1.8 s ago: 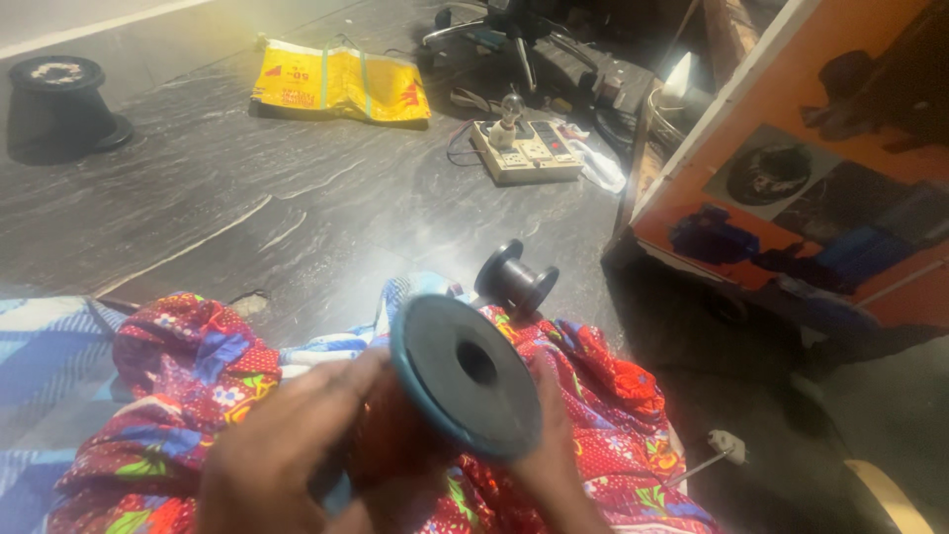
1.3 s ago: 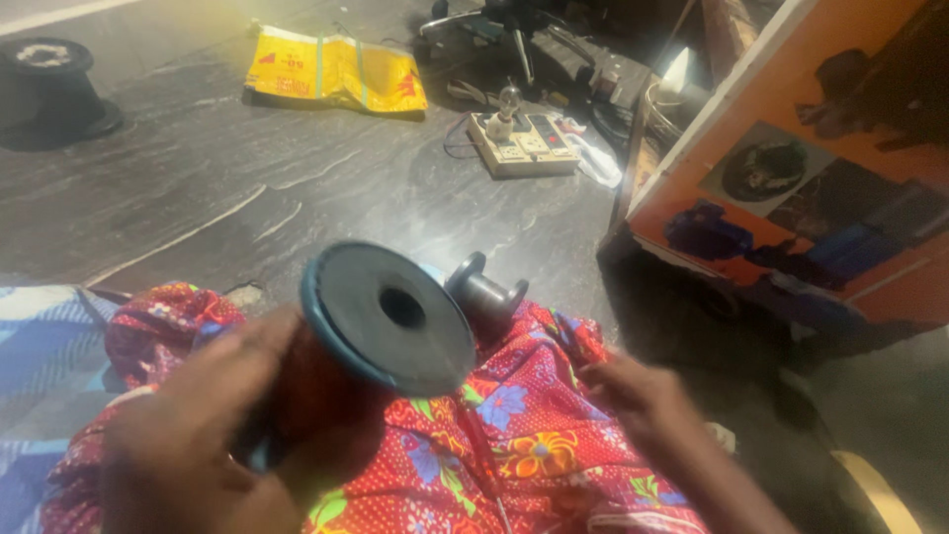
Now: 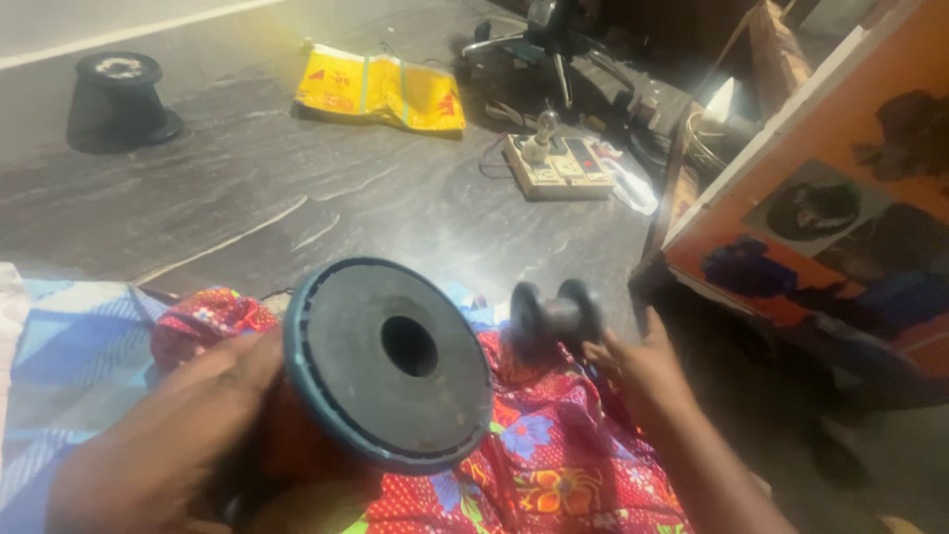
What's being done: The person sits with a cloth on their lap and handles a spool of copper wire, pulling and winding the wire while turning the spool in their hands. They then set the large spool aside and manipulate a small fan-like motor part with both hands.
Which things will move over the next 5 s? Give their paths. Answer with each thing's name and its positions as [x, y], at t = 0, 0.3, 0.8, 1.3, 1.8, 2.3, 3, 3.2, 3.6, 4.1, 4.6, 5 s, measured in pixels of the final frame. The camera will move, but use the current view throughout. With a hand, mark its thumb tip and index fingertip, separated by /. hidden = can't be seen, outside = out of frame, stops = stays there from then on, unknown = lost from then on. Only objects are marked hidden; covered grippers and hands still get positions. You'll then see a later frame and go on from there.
blue spool of copper wire: [356, 389] [382, 417] [426, 457] [424, 430] [427, 434] [463, 469] [483, 461] [448, 525] [463, 475] [557, 507] [469, 360] outside
small black empty spool: [558, 317] [578, 266] [599, 208] [597, 216] [605, 272] [617, 314] [607, 357] stops
left hand: [287, 414]/[311, 340] [276, 395]/[296, 329] [315, 426]/[350, 359] [310, 406]/[338, 357] [392, 441]/[402, 346] [398, 530]/[410, 400] outside/[453, 473] outside/[455, 489] [470, 531]/[474, 402] [514, 532]/[523, 382] [450, 371]/[421, 288] outside/[545, 484]
right hand: [610, 332]/[642, 313] [556, 374]/[578, 327] [520, 379]/[571, 307] [513, 478]/[485, 460] outside [551, 483]/[535, 470] [486, 484]/[482, 483] [470, 514]/[455, 517] [522, 484]/[509, 495] [537, 431]/[531, 415] [628, 520]/[633, 516] [648, 395]/[666, 394]

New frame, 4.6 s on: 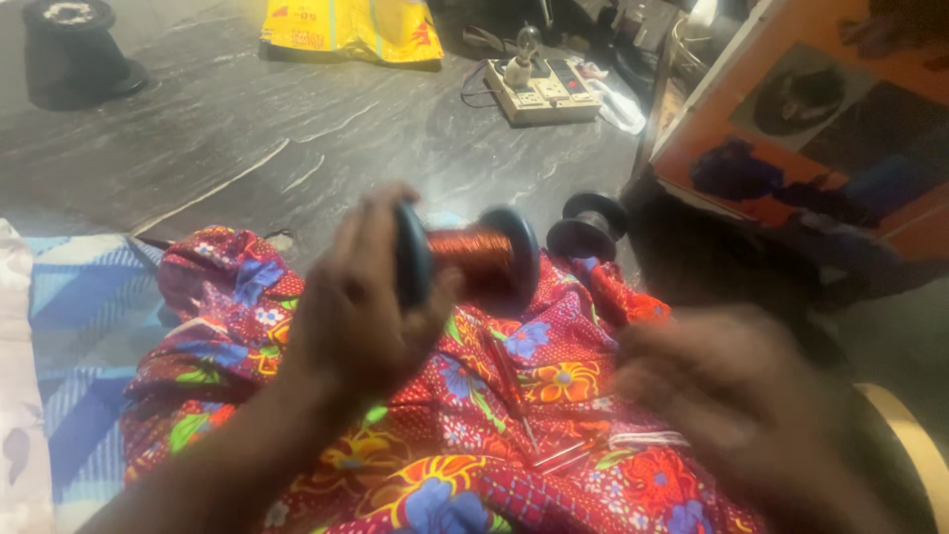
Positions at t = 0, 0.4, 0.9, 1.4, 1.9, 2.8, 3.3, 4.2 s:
blue spool of copper wire: [467, 261] [557, 481] [549, 438] [524, 330] [513, 410] [530, 494] [435, 245] [497, 307]
small black empty spool: [587, 230] [587, 230] [587, 230] [581, 228] [553, 175] [543, 210] [604, 238] [578, 233]
left hand: [451, 271]/[415, 197] [539, 509]/[546, 354] [474, 479]/[497, 328] [494, 372]/[465, 251] [434, 450]/[464, 283] [536, 484]/[578, 416] [422, 253]/[374, 158] [428, 314]/[435, 221]
right hand: [624, 392]/[629, 390] [639, 286]/[657, 283] [550, 360]/[540, 353] [660, 247]/[692, 223] [546, 346]/[542, 356] [630, 320]/[628, 322] [532, 448]/[557, 452] [522, 415]/[508, 420]

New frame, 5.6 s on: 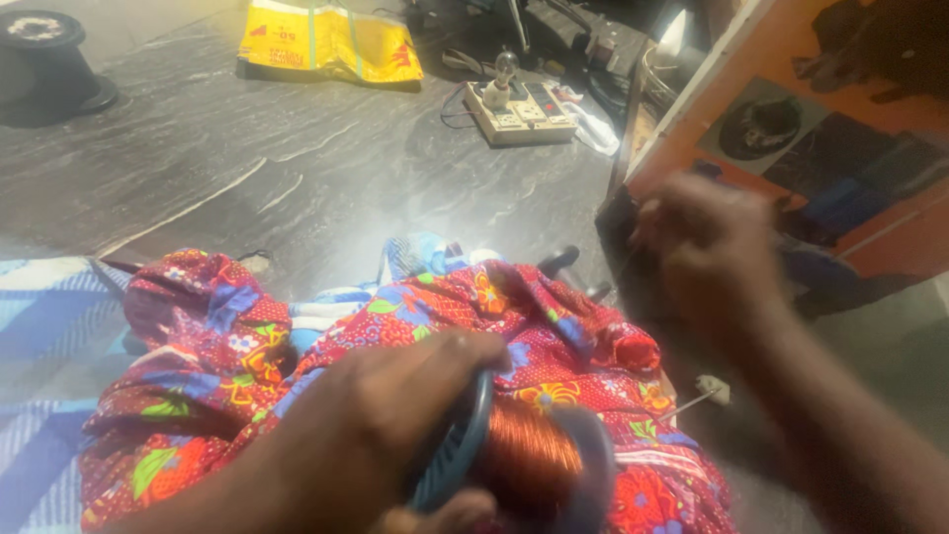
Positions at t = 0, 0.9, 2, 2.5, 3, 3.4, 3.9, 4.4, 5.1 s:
blue spool of copper wire: [519, 457] [477, 478] [516, 434] [501, 288] [412, 259] [485, 341] [474, 296] [495, 372] [468, 310]
small black empty spool: [571, 273] hidden hidden [574, 272] [603, 252] [609, 232] stops
left hand: [488, 512]/[486, 344] [464, 529]/[497, 327] [511, 464]/[510, 324] [489, 294]/[442, 212] [393, 245]/[353, 208] [433, 326]/[446, 279] [450, 281]/[431, 264] [492, 373]/[460, 314] [439, 305]/[428, 278]
right hand: [662, 230]/[645, 227] [599, 288]/[578, 291] [628, 251]/[624, 256] [660, 155]/[660, 164] [646, 373]/[638, 354] [492, 407]/[486, 411] [506, 464]/[525, 461] [606, 325]/[604, 331] [498, 452]/[490, 457]

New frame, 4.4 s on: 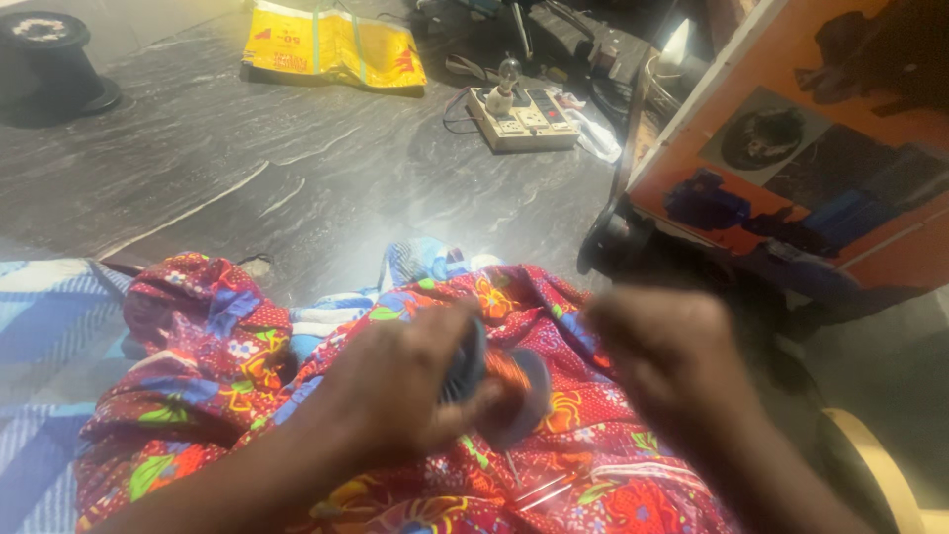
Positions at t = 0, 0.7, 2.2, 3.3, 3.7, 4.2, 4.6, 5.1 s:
blue spool of copper wire: [497, 383] [470, 319] [220, 351] [226, 340] [244, 323] [287, 284] stops
small black empty spool: [615, 242] [615, 242] [617, 238] [624, 296] [661, 270] [567, 352] [544, 381] [556, 367]
left hand: [493, 382]/[461, 322] [440, 313]/[430, 285] [245, 363]/[211, 290] [257, 356]/[226, 280] [335, 308]/[301, 222] [513, 402]/[497, 388] [502, 348]/[490, 346] [443, 275]/[441, 291]
right hand: [607, 335]/[606, 340] [497, 460]/[489, 464] [604, 289]/[626, 261] [630, 333]/[643, 328] [647, 326]/[665, 324] [583, 401]/[593, 389] [589, 434]/[595, 412] [602, 409]/[581, 400]

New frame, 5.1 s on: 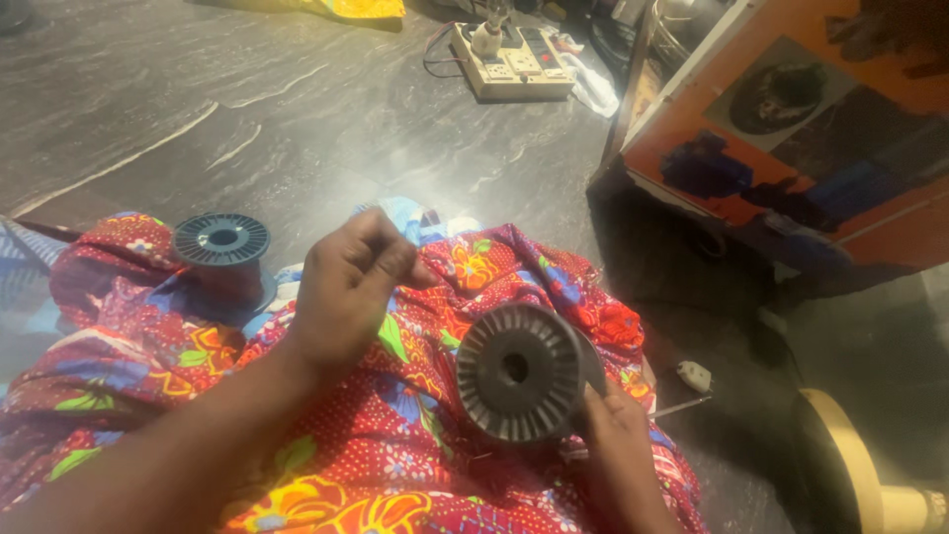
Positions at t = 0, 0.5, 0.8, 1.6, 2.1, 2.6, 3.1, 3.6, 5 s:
small black empty spool: [526, 374] [564, 340] [498, 365] [464, 342] [482, 317] [491, 315] [500, 332] [502, 332] [493, 354]
left hand: [412, 248]/[410, 265] [353, 282]/[345, 303] [326, 288]/[318, 302] [414, 259]/[417, 247] [496, 387]/[503, 301] [505, 356]/[501, 341] [495, 371]/[505, 349] [508, 373]/[504, 310] [543, 301]/[561, 303]
right hand: [580, 385]/[559, 375] [594, 366]/[571, 359] [545, 376]/[519, 379] [481, 360]/[480, 352] [572, 298]/[559, 303] [625, 289]/[624, 290] [722, 299]/[723, 292] [705, 303]/[708, 286] [598, 309]/[580, 259]

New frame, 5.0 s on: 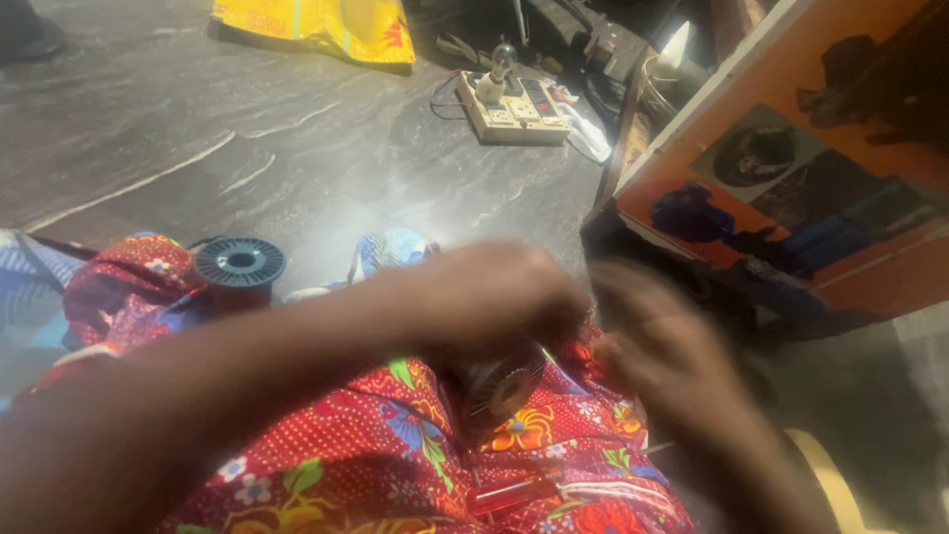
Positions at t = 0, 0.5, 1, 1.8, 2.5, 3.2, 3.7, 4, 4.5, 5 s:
small black empty spool: [494, 383] [488, 370] [492, 368] [502, 372] [488, 341] [488, 348] [488, 353] [486, 350] [495, 367] [491, 348]
left hand: [544, 333]/[560, 335] [456, 337]/[464, 327] [486, 335]/[498, 329] [507, 349]/[522, 342] [518, 415]/[532, 410] [488, 397]/[525, 375] [461, 348]/[532, 368] [471, 361]/[536, 406] [498, 373]/[523, 335] [505, 395]/[525, 389]
right hand: [596, 342]/[579, 294] [629, 381]/[648, 361] [629, 340]/[699, 255] [498, 415]/[490, 405] [552, 376]/[546, 371] [512, 388]/[499, 386] [580, 374]/[571, 362] [541, 343]/[534, 335] [485, 460]/[485, 454] [566, 351]/[557, 344]

